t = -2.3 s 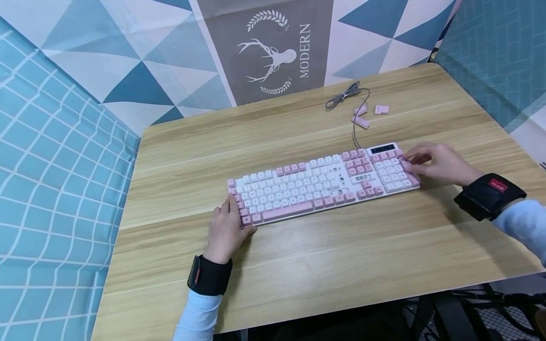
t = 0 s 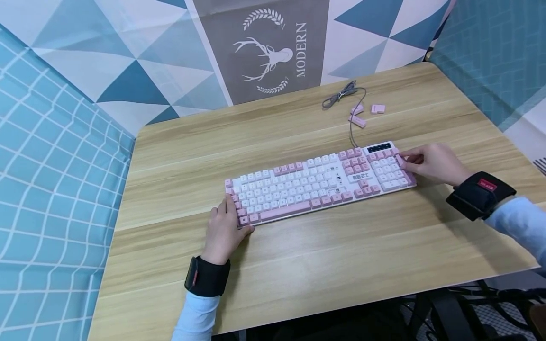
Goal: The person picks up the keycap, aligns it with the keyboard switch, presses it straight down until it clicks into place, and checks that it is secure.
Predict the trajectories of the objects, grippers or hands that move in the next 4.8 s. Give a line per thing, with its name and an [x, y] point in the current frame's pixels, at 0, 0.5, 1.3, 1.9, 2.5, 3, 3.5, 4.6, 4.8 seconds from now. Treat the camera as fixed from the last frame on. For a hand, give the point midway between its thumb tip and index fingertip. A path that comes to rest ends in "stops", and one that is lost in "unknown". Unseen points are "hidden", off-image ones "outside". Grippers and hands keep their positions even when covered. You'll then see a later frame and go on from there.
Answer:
right hand: [400, 160] [398, 164] [400, 164] [400, 168] [401, 167] [397, 158] [380, 137] [371, 110] [372, 113]

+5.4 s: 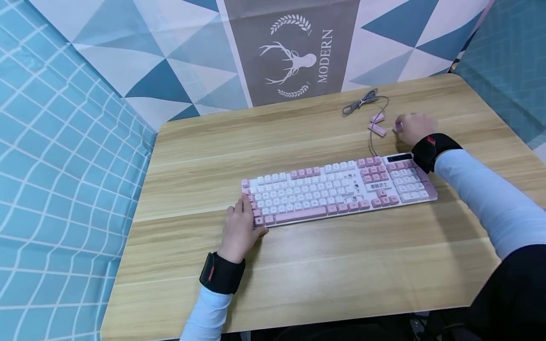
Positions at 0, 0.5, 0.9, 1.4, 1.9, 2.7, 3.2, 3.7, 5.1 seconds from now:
pink Enter keycap: [397, 128] [387, 139] [365, 171] [355, 178] [355, 180] [354, 180] [354, 178] [354, 179] [358, 183]
left hand: [251, 213] [251, 213] [259, 212] [346, 214] [357, 209] [366, 212] [369, 211] [368, 209] [361, 211]
right hand: [396, 125] [383, 139] [360, 173] [352, 180] [353, 182] [354, 182] [354, 181] [355, 183] [379, 129]

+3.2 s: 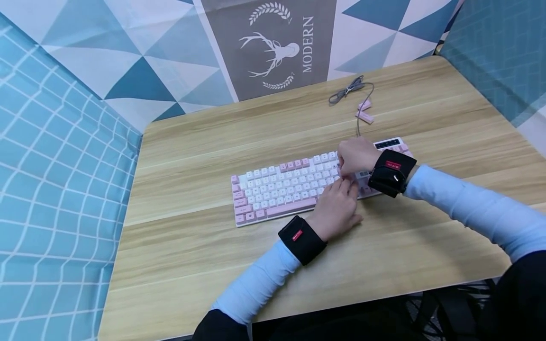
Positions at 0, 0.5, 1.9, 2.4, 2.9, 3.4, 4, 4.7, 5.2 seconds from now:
long pink Shift keycap: [365, 117] [365, 117] [363, 116] [363, 116] [363, 119] [365, 127] [372, 134] [353, 159] [344, 180]
left hand: [357, 201] [356, 198] [349, 200] [236, 207] [237, 212] [237, 211] [237, 211] [238, 210] [241, 207]
right hand: [341, 172] [342, 173] [365, 117] [369, 121] [370, 121] [373, 129] [380, 137] [362, 163] [354, 180]

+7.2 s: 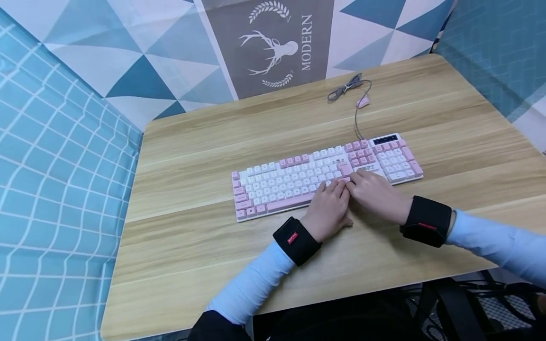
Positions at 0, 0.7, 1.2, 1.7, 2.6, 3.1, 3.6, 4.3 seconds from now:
pink Backspace keycap: [363, 102] [363, 102] [358, 104] [360, 105] [362, 122] [368, 133] [350, 144] [335, 155]
left hand: [347, 207] [295, 198] [230, 216] [235, 213] [236, 212] [236, 213] [236, 213] [300, 193]
right hand: [348, 184] [360, 145] [359, 107] [362, 109] [364, 119] [367, 129] [345, 147] [331, 160]

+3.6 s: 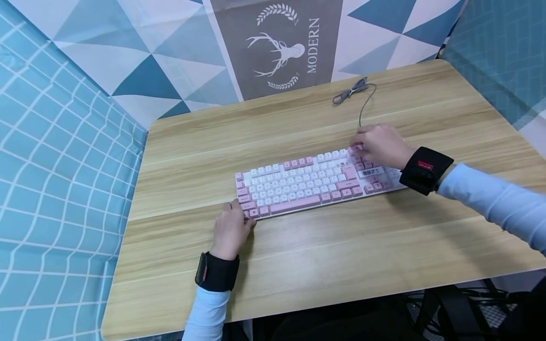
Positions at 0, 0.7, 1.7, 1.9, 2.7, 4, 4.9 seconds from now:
pink Backspace keycap: [357, 147] [341, 158] [345, 157] [346, 158] [347, 159] stops
left hand: [240, 214] [305, 195] [342, 180] [344, 180] [346, 180] [348, 183] [349, 186]
right hand: [351, 150] [337, 163] [342, 160] [342, 160] [341, 161] [342, 162] [344, 166]

